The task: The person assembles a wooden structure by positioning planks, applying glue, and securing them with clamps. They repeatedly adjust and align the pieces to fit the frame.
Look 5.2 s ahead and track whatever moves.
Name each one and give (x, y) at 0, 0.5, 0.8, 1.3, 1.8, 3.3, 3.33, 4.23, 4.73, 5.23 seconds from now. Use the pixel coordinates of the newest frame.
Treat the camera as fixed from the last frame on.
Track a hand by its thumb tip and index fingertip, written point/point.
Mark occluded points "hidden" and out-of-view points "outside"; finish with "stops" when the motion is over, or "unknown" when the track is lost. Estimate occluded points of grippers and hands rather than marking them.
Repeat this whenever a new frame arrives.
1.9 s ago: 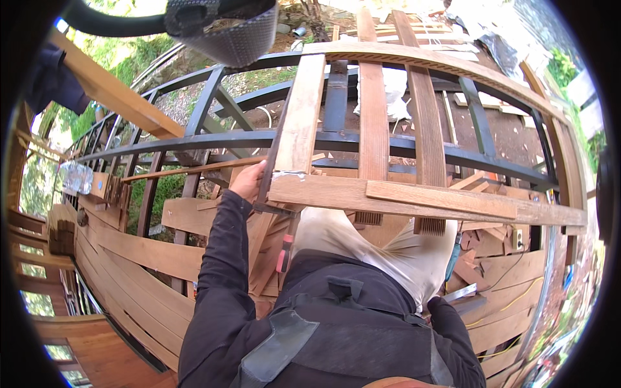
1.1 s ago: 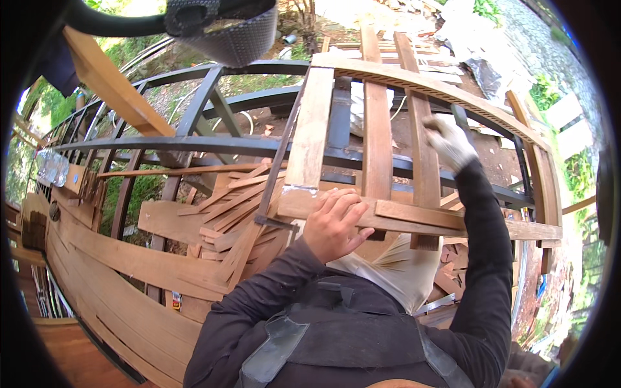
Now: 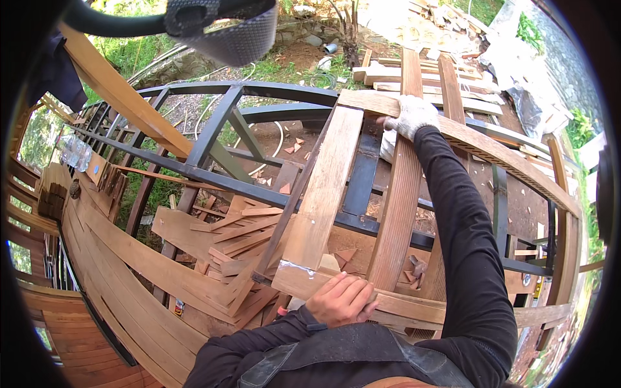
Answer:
metal bar clamp with red and black handle: (287, 212) (287, 212) (287, 212) (287, 212) (287, 212) (271, 219) (271, 219) (269, 218) (259, 228) (272, 223)
left hand: (373, 299)/(369, 285) (373, 302)/(368, 286) (373, 300)/(370, 286) (376, 303)/(375, 288) (365, 316)/(365, 310) (268, 224)/(272, 236) (269, 224)/(273, 236) (267, 221)/(272, 231) (260, 229)/(264, 240) (272, 226)/(276, 238)
right hand: (381, 120)/(400, 107) (378, 122)/(379, 102) (377, 122)/(380, 104) (381, 128)/(378, 95) (406, 277)/(408, 242) (306, 335)/(300, 317) (307, 334)/(302, 317) (352, 297)/(354, 292) (345, 280)/(352, 274) (343, 292)/(350, 283)

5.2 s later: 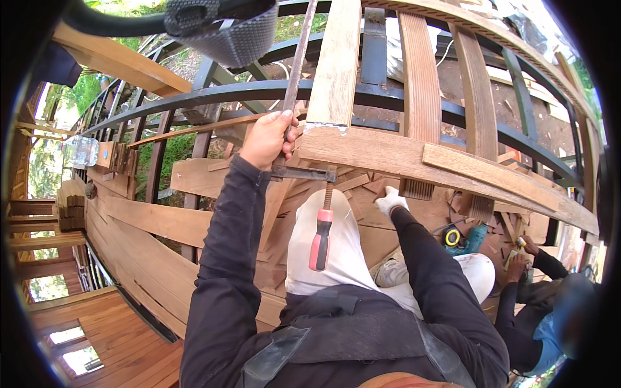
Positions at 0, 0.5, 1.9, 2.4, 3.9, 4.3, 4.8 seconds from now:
metal bar clamp with red and black handle: (288, 109) (294, 107) (300, 107) stops
small reddish wood block: hidden (352, 246) hidden hidden (340, 165) (339, 165) (344, 161)
left hand: (289, 109)/(295, 123) (298, 110)/(303, 124) (303, 110)/(308, 124) stops
right hand: (378, 202)/(383, 193) (356, 246)/(344, 235) (322, 245)/(320, 236) (358, 235)/(347, 217) (363, 173)/(355, 161) (365, 174)/(358, 163) (367, 174)/(367, 166)

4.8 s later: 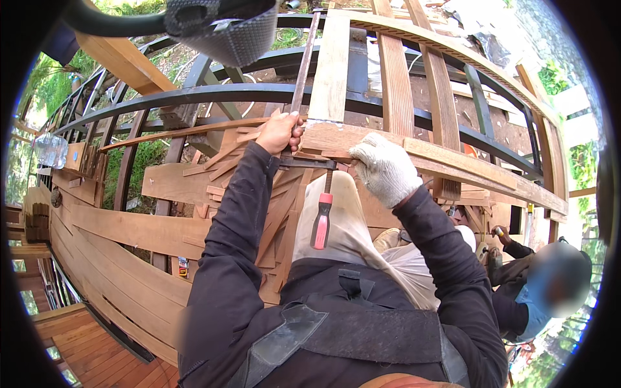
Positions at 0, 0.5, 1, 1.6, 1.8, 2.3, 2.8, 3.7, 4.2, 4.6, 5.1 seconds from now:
left hand: (295, 112)/(299, 124) (295, 114)/(299, 124) (296, 113)/(300, 124) (295, 114)/(299, 125) (296, 113)/(300, 125) (296, 114)/(301, 126) (296, 113)/(300, 125) (299, 115)/(294, 125) (290, 110)/(283, 126) (290, 108)/(287, 125) (282, 110)/(281, 124)
right hand: (356, 164)/(357, 157) (357, 165)/(356, 161) (357, 168)/(355, 162) (356, 172)/(351, 160) (355, 173)/(352, 161) (356, 168)/(351, 176) (353, 160)/(346, 168) (312, 218)/(312, 218) (301, 208)/(292, 208) (297, 206)/(291, 201) (297, 205)/(293, 200)

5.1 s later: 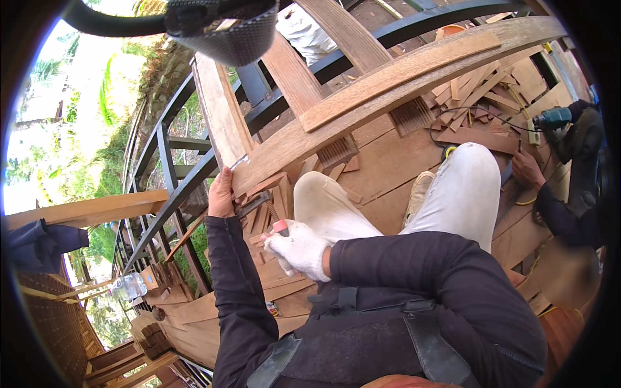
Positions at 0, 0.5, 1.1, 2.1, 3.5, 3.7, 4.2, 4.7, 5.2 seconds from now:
metal bar clamp with red and black handle: (216, 155) (221, 162) (220, 162) (218, 156) (264, 211) (265, 215) (262, 213) (267, 215) (275, 214)
left hand: (223, 167)/(239, 171) (231, 160)/(242, 170) (232, 157)/(242, 170) (244, 135)/(242, 133) (249, 113)/(220, 125) (248, 114)/(216, 127) (247, 112)/(218, 128) (249, 108)/(221, 126) (252, 110)/(230, 128)
right hand: (268, 241)/(268, 236) (272, 236)/(274, 233) (274, 231)/(281, 234) (280, 224)/(281, 230) (278, 247)/(286, 250) (278, 257)/(283, 261) (279, 248)/(294, 249) (286, 249)/(301, 247) (287, 251)/(299, 250)

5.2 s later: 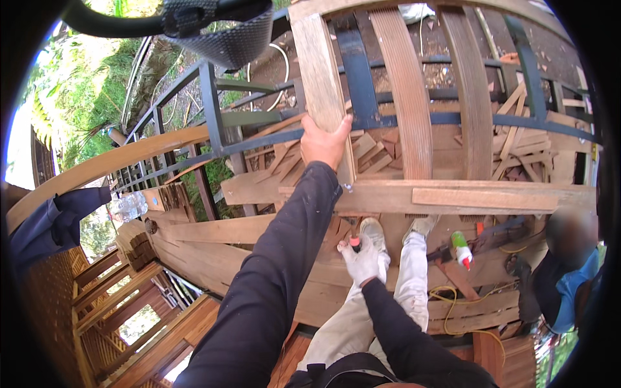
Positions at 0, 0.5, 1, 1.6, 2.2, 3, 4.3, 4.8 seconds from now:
left hand: (349, 119)/(313, 118) (350, 114)/(313, 116) (346, 120)/(305, 114) (342, 118)/(298, 112) (340, 119)/(297, 113) (338, 118)/(301, 114) (341, 120)/(297, 113) (344, 122)/(306, 115)

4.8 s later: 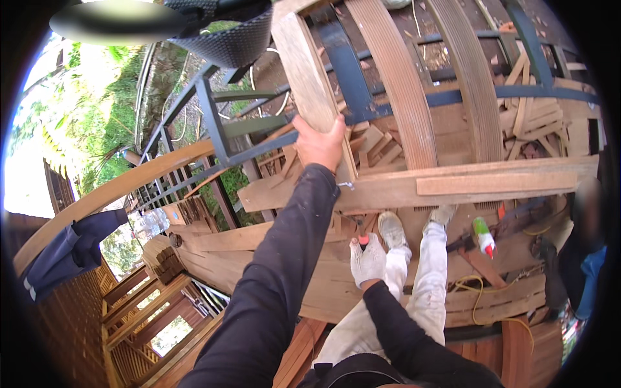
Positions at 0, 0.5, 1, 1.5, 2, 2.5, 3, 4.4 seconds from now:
metal bar clamp with red and black handle: (336, 211) (340, 209) (341, 205) (343, 144) (351, 137) (343, 143) (337, 152) (333, 150)
left hand: (340, 118)/(302, 116) (340, 116)/(303, 115) (345, 111)/(307, 110) (325, 229)/(328, 225) (382, 295)/(382, 291) (373, 298)/(375, 296) (367, 296)/(370, 295) (387, 221)/(379, 227)
right hand: (354, 239)/(363, 241) (352, 238)/(361, 241) (353, 236)/(363, 237) (369, 230)/(383, 227) (381, 222)/(384, 224) (372, 230)/(374, 233) (365, 230)/(373, 232) (366, 242)/(364, 237)

